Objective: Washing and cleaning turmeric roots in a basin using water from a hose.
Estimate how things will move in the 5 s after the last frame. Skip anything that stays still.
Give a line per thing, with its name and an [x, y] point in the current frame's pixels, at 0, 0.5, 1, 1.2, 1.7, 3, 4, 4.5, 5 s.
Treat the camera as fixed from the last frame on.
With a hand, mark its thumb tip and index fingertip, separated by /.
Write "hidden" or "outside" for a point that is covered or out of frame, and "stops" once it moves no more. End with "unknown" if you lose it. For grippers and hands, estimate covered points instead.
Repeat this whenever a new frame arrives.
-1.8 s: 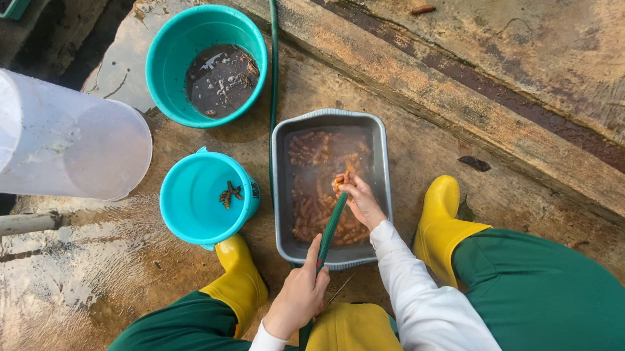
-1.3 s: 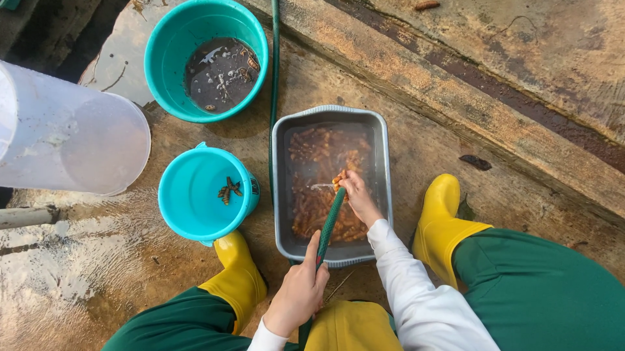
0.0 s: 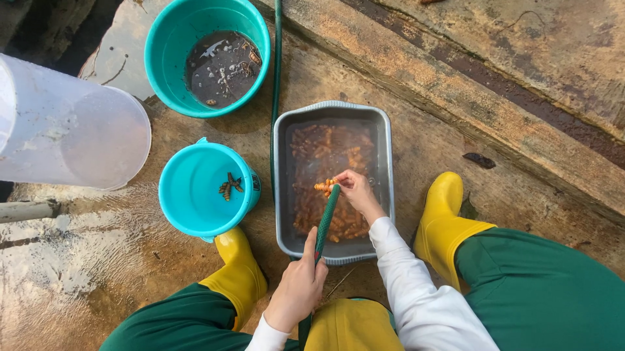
green garden hose: [324, 225] [321, 226] [321, 227] [328, 226] [338, 229] [220, 240] [321, 220] [327, 217] [324, 222]
knobbly orange turmeric root: [325, 186] [323, 183] [327, 178] [334, 177] [347, 186] [218, 192] stops
left hand: [322, 264]/[310, 228] [320, 263]/[308, 230] [320, 264]/[307, 230] [324, 266]/[313, 231] [334, 270]/[321, 234] [233, 279]/[214, 252] [319, 257]/[311, 223] [331, 232]/[327, 201] [325, 237]/[324, 209]
right hand: [335, 184]/[335, 179] [334, 184]/[337, 180] [340, 178]/[339, 175] [346, 175]/[340, 173] [360, 172]/[342, 180] [252, 185]/[244, 185] [353, 170]/[349, 167] [348, 160]/[356, 155] [343, 177]/[339, 167]

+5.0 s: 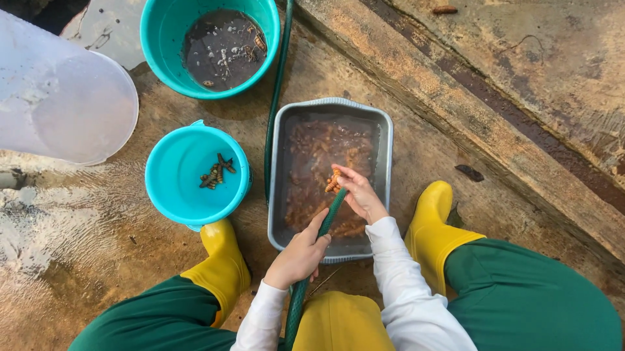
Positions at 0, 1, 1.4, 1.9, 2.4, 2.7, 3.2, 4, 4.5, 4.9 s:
green garden hose: [326, 223] [323, 222] [324, 223] [325, 222] [328, 226] [328, 225] [325, 226] [224, 220] [261, 214] [305, 226]
knobbly orange turmeric root: [334, 181] [339, 183] [337, 182] [349, 192] [348, 187] [348, 182] [336, 176] [192, 185] [230, 190] [230, 190]
left hand: [328, 238]/[326, 209] [325, 236]/[323, 208] [326, 237]/[323, 210] [327, 237]/[324, 211] [330, 241]/[328, 213] [330, 242]/[328, 213] [328, 241]/[325, 214] [234, 234]/[219, 213] [264, 231]/[254, 209] [305, 235]/[303, 212]
right hand: [339, 177]/[334, 167] [347, 171]/[332, 177] [342, 173]/[337, 166] [352, 172]/[349, 182] [352, 176]/[342, 172] [351, 173]/[344, 173] [344, 175]/[341, 170] [221, 170]/[215, 162] [327, 228]/[333, 190] [333, 219]/[336, 209]

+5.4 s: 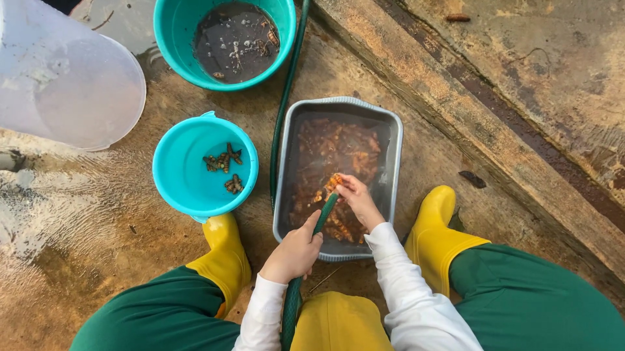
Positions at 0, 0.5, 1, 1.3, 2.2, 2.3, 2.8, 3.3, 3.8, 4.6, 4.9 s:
green garden hose: [319, 224] [323, 222] [322, 220] [324, 219] [327, 219] [327, 219] [327, 219] [310, 227] [304, 221] [372, 220] [369, 206]
branched orange turmeric root: [329, 186] [335, 181] [337, 186] [337, 188] [336, 189] [333, 182] [341, 186] [270, 164] [208, 170] stops
small orange turmeric cluster: hidden hidden hidden hidden hidden hidden hidden hidden hidden [364, 186] [335, 199]
left hand: [320, 236]/[318, 212] [321, 234]/[318, 210] [319, 231]/[314, 208] [320, 231]/[316, 207] [322, 232]/[319, 209] [323, 232]/[319, 209] [323, 232]/[319, 208] [316, 234]/[309, 211] [310, 230]/[301, 208] [325, 216]/[314, 200] [321, 229]/[318, 216]
right hand: [337, 189]/[336, 176] [342, 183]/[341, 176] [343, 186]/[342, 180] [339, 182]/[338, 181] [342, 175]/[334, 182] [343, 176]/[331, 175] [343, 182]/[341, 177] [278, 161]/[275, 145] [348, 182]/[356, 162] [366, 189]/[363, 177] [345, 197]/[340, 189]

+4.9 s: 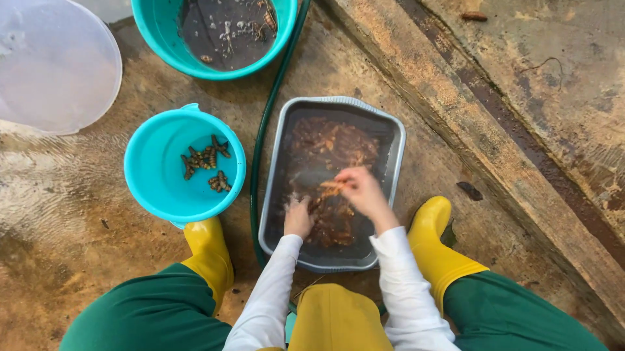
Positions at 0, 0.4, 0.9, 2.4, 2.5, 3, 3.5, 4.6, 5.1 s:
green garden hose: [376, 204] [375, 184] [375, 184] [375, 184] [375, 184] [375, 184] [375, 184] [374, 173] [430, 182]
small orange turmeric cluster: [333, 187] [325, 192] [326, 206] [326, 197] [330, 193] [314, 199] [325, 188] [313, 173] [204, 172]
left hand: [313, 214]/[310, 200] [305, 197]/[302, 190] [323, 206]/[323, 201] [318, 185]/[325, 192] [323, 186]/[332, 187] [318, 204]/[309, 195] [328, 189]/[324, 189] [317, 171]/[311, 166] [217, 164]/[183, 168]
right hand: [344, 186]/[340, 176] [325, 199]/[326, 190] [324, 209]/[327, 202] [334, 197]/[331, 201] [341, 190]/[338, 193] [338, 231]/[343, 196] [350, 199]/[344, 189] [368, 184]/[377, 164] [424, 190]/[438, 177]

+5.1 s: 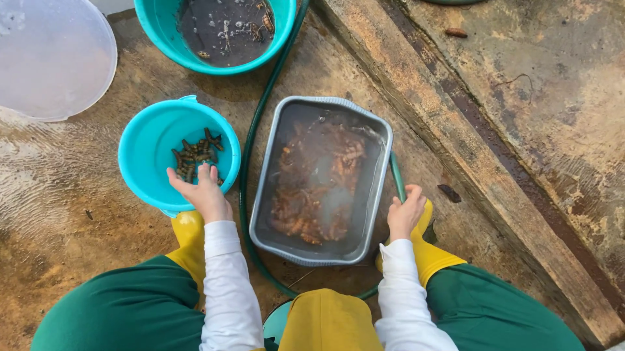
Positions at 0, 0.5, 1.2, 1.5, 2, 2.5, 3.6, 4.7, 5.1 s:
green garden hose: [400, 188] [244, 121] stops
ridged orange turmeric root: hidden hidden [311, 208] [323, 207] [320, 208] [322, 218] [217, 149] [172, 166] [172, 166]
left hand: [202, 166]/[166, 169] [281, 184]/[273, 170] [314, 210]/[309, 209] [314, 207]/[314, 202] [321, 214]/[315, 209] [318, 223]/[317, 218] [221, 157]/[211, 145] [313, 198]/[302, 188] [317, 189]/[311, 182]
right hand: [396, 201]/[408, 188] [342, 180]/[344, 155] [315, 208]/[317, 204] [329, 198]/[324, 196] [323, 209]/[323, 202] [328, 211]/[331, 209] [333, 170]/[330, 140] [318, 192]/[318, 190] [311, 181]/[313, 173]

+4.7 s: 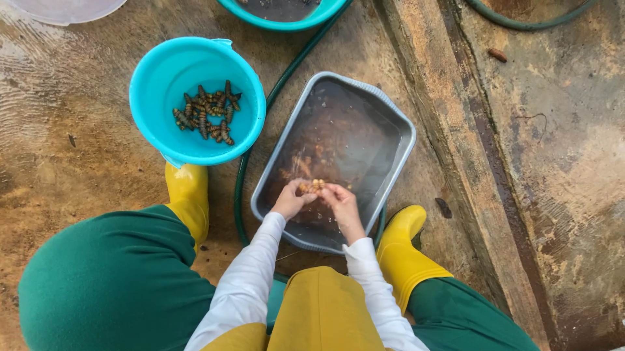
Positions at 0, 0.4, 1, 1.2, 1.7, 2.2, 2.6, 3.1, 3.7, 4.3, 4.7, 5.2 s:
thick orange turmeric root: [312, 186] [327, 182] [316, 189] [321, 177] [318, 188] [314, 195] [310, 154] [198, 102] stops
many-fingered turmeric cluster: hidden hidden hidden hidden hidden hidden hidden [323, 197] [313, 211] [309, 209] [325, 213] [322, 213]
left hand: [313, 195]/[303, 182] [328, 190]/[322, 181] [310, 182]/[319, 188] [318, 176]/[328, 176] [310, 190]/[312, 184] [319, 201]/[311, 195] [310, 158]/[303, 155] [255, 127]/[229, 103] [305, 202]/[307, 202] [304, 201]/[301, 196] [288, 183]/[294, 186] [317, 199]/[316, 199]
right hand: [323, 191]/[321, 189] [328, 182]/[330, 174] [324, 200]/[323, 190] [333, 191]/[331, 179] [322, 202]/[320, 197] [320, 204]/[326, 198] [354, 192]/[355, 181] [330, 200]/[328, 193] [319, 209]/[320, 207] [315, 203]/[329, 189] [331, 211]/[326, 207] [328, 202]/[324, 202]

